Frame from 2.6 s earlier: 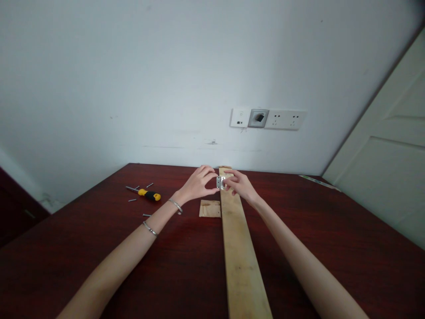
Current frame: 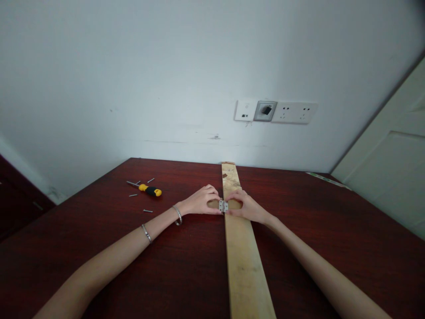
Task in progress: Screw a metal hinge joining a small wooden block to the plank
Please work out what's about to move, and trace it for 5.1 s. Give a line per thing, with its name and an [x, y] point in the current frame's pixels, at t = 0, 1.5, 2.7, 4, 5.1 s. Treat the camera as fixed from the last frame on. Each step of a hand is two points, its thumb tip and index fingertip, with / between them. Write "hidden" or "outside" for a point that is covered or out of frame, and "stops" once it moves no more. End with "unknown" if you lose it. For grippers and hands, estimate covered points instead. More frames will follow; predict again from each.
left hand: [221, 215]/[221, 204] [221, 218]/[223, 202] [221, 218]/[224, 201] [221, 219]/[224, 201] [217, 199]/[220, 192]
right hand: [228, 212]/[225, 202] [228, 211]/[226, 202] [228, 211]/[226, 202] [228, 211]/[225, 202] [233, 201]/[229, 197]

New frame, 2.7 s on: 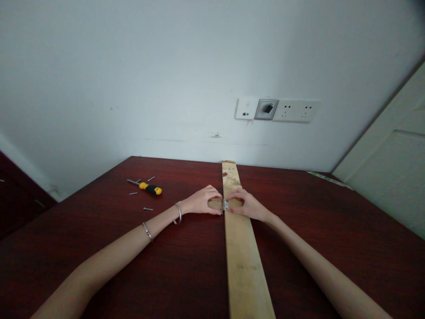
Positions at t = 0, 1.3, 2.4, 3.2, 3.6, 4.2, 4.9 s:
silver screw: [148, 209] [148, 209] [148, 209] [148, 209] [148, 209] [149, 210] [179, 192]
left hand: [221, 217]/[224, 200] [221, 217]/[224, 199] [218, 198]/[220, 191] [181, 173]/[184, 173] [141, 207]/[144, 206] [146, 213]/[148, 214] [179, 190]/[179, 192]
right hand: [228, 210]/[226, 201] [228, 210]/[225, 200] [233, 200]/[229, 196] [235, 199]/[231, 197] [234, 199]/[231, 198] [233, 201]/[231, 199] [230, 200]/[229, 199]

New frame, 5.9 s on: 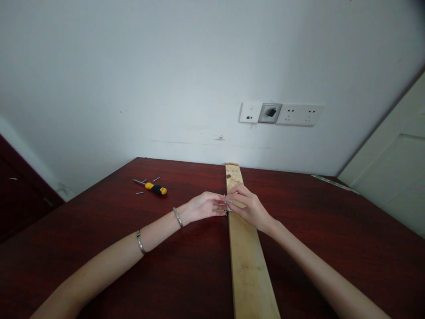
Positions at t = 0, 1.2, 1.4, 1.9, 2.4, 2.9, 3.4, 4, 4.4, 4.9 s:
silver screw: [225, 198] [231, 202] [230, 203] [231, 206] hidden hidden hidden hidden hidden hidden
silver screw: [139, 193] [139, 193] [139, 193] [139, 193] [139, 193] [139, 193] [139, 193] [143, 192] [196, 169] [224, 182]
left hand: [222, 199]/[226, 201] [207, 184]/[211, 187] [207, 184]/[211, 187] [207, 184]/[211, 187] [204, 180]/[208, 182] [153, 181]/[155, 179] [134, 197]/[136, 195] [140, 195]/[139, 195] [193, 173]/[193, 174] [225, 185]/[223, 185]
right hand: [229, 203]/[222, 202] [232, 198]/[231, 199] [231, 200]/[231, 201] [231, 201]/[230, 201] [238, 200]/[234, 196] stops

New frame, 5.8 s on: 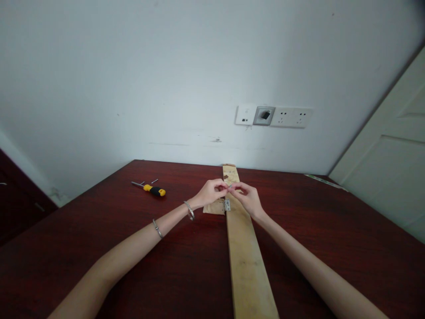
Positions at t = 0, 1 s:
silver screw: [228, 189] [228, 205]
left hand: [228, 192]/[230, 192] [213, 177]/[216, 179]
right hand: [229, 189]/[230, 189] [228, 207]/[228, 207]

